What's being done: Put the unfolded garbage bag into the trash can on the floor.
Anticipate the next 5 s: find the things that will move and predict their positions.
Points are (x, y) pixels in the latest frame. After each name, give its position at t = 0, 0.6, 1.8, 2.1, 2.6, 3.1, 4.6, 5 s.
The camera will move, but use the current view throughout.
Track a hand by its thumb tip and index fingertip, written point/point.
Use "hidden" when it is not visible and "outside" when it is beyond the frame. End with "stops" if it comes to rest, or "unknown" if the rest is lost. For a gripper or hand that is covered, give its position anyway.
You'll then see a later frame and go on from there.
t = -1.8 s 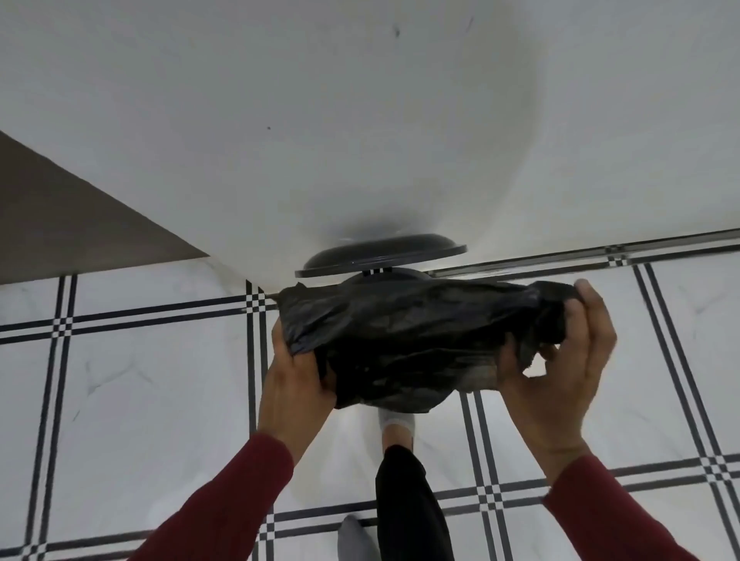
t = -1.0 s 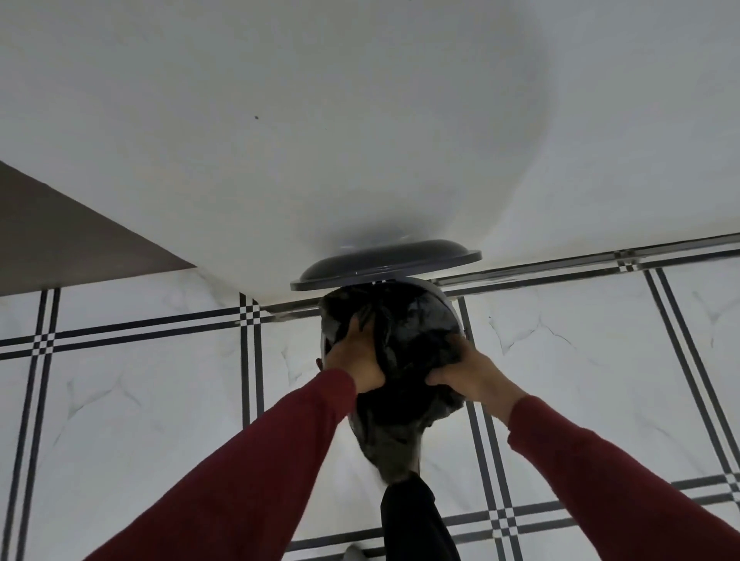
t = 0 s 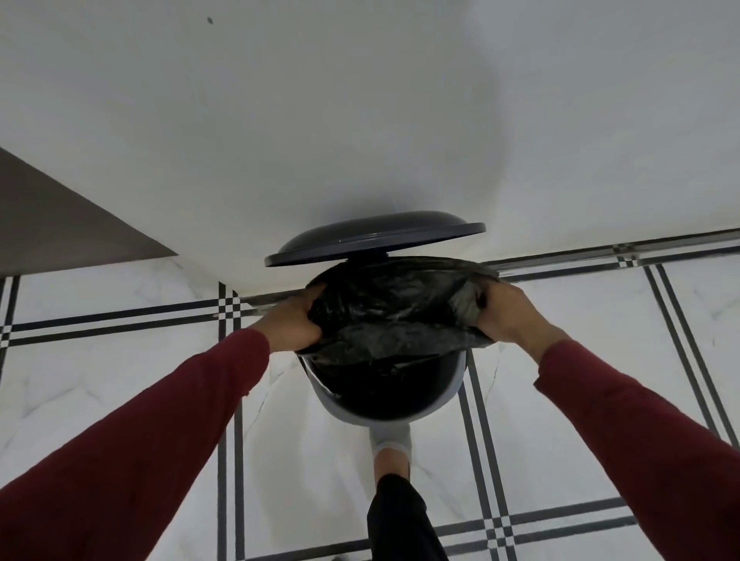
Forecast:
black garbage bag: (393, 318) (383, 331) (386, 329) (384, 331) (378, 333) (388, 338) (389, 343) (382, 342)
left hand: (315, 330)/(330, 279) (292, 334)/(299, 323) (319, 286)/(327, 292) (313, 293)/(321, 295) (321, 343)/(299, 365) (310, 398)/(317, 389) (322, 357)/(308, 320) (289, 309)/(300, 309)
right hand: (479, 306)/(473, 297) (465, 320)/(463, 317) (435, 275)/(428, 283) (438, 284)/(435, 289) (463, 315)/(463, 301) (488, 378)/(495, 362) (464, 364)/(454, 351) (478, 357)/(467, 350)

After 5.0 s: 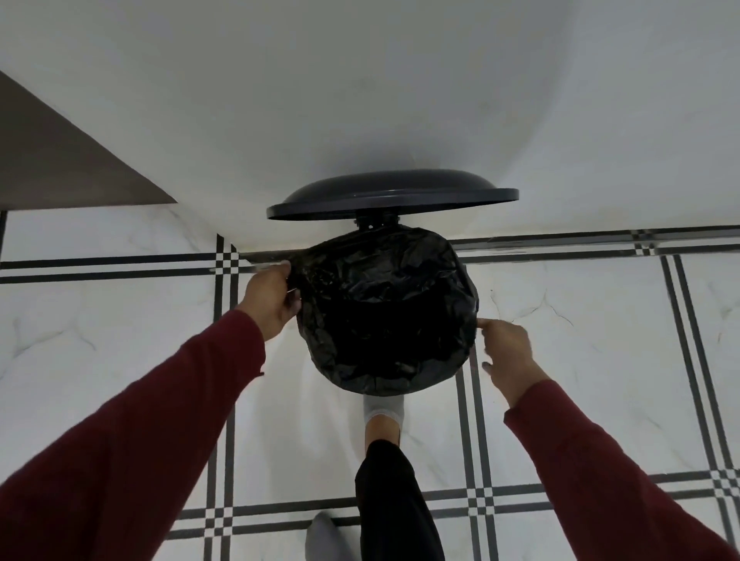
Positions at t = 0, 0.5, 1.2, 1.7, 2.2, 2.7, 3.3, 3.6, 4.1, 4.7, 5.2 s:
left hand: (290, 267)/(302, 269) (329, 283)/(314, 253) (324, 265)/(313, 243) (327, 239)/(330, 259) (314, 261)/(329, 259) (324, 233)/(325, 253) (320, 242)/(331, 261) (309, 260)/(313, 262) (304, 287)/(317, 284) (303, 253)/(316, 238) (341, 233)/(338, 249)
right hand: (483, 334)/(473, 326) (371, 309)/(380, 287) (384, 295)/(379, 287) (440, 246)/(431, 257) (463, 240)/(455, 240) (419, 224)/(419, 241) (412, 224)/(415, 241) (446, 242)/(428, 242) (427, 244)/(422, 251) (423, 220)/(429, 245) (407, 228)/(412, 236)

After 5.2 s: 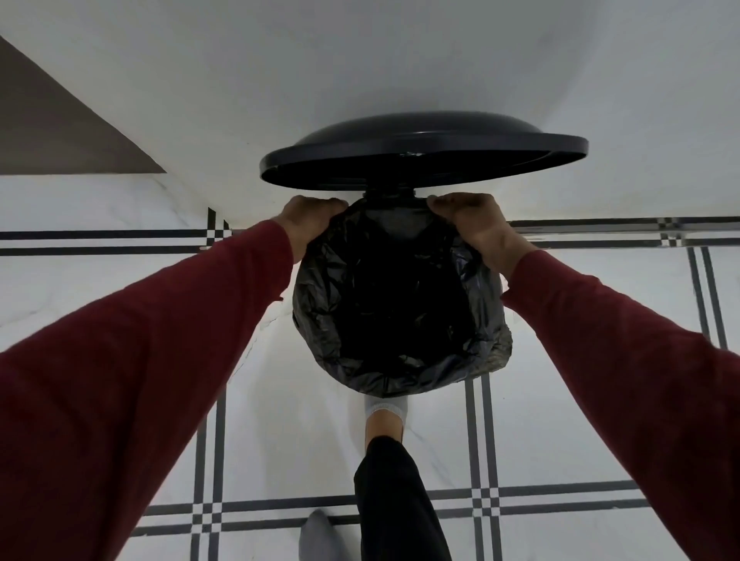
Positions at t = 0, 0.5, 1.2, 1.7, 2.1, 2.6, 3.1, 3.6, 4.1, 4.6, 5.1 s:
left hand: (348, 207)/(343, 226) (325, 219)/(330, 237) (288, 257)/(289, 259) (306, 299)/(317, 304) (301, 325)/(306, 321) (321, 369)/(329, 347) (321, 383)/(329, 368) (321, 340)/(333, 342) (308, 336)/(323, 336) (308, 333)/(316, 330) (316, 320)/(323, 317)
right hand: (424, 204)/(428, 213) (438, 183)/(441, 212) (500, 232)/(492, 230) (483, 249)/(473, 256) (506, 286)/(498, 263) (488, 354)/(489, 347) (499, 338)/(492, 337) (484, 337)/(492, 343) (496, 310)/(474, 317) (486, 321)/(482, 314) (498, 295)/(481, 307)

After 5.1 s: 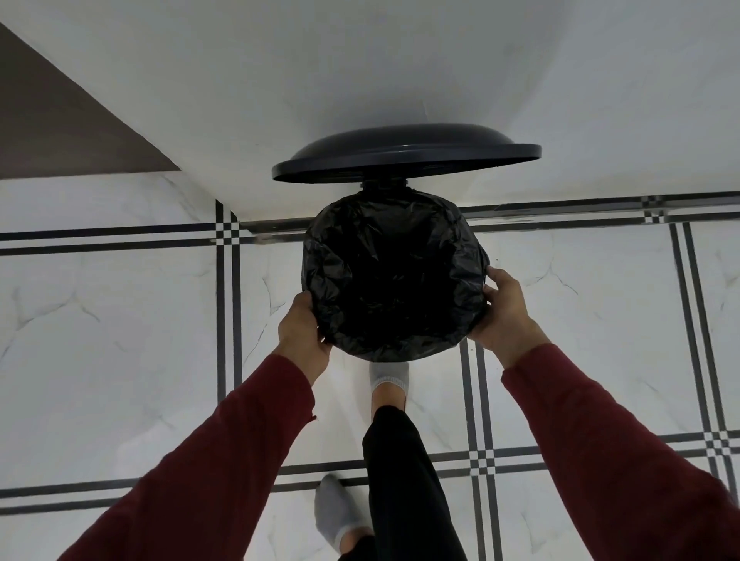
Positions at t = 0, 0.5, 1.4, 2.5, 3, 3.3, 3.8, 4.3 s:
left hand: (323, 300)/(329, 297) (320, 295)/(336, 298) (321, 282)/(327, 287) (309, 313)/(330, 319) (316, 227)/(318, 238) (311, 217)/(331, 233) (323, 218)/(329, 232) (319, 217)/(330, 223)
right hand: (484, 272)/(469, 283) (476, 283)/(453, 285) (486, 284)/(451, 286) (476, 315)/(454, 307) (464, 232)/(467, 241) (461, 204)/(451, 232) (450, 195)/(444, 221) (448, 191)/(437, 191)

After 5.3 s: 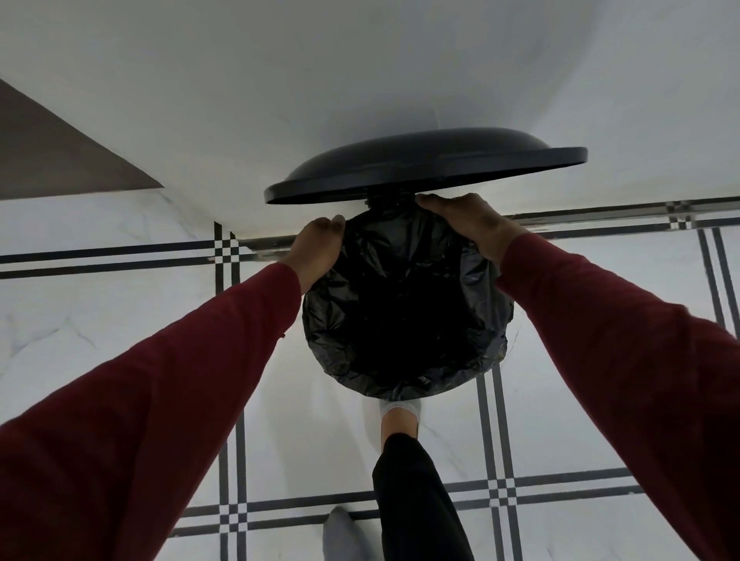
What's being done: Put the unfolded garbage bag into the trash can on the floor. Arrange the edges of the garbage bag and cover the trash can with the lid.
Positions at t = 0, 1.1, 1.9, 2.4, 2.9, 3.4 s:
dark gray trash can lid: (424, 164) (424, 164) (424, 164) (424, 164) (423, 193) (421, 308)
left hand: (338, 217)/(338, 238) (321, 240)/(338, 251) (316, 231)/(328, 242) (251, 226)/(226, 196) (403, 230)/(400, 168) (415, 398)/(412, 341)
right hand: (411, 195)/(429, 218) (459, 212)/(453, 236) (463, 200)/(459, 234) (570, 188)/(553, 170) (492, 222)/(495, 175) (469, 393)/(476, 337)

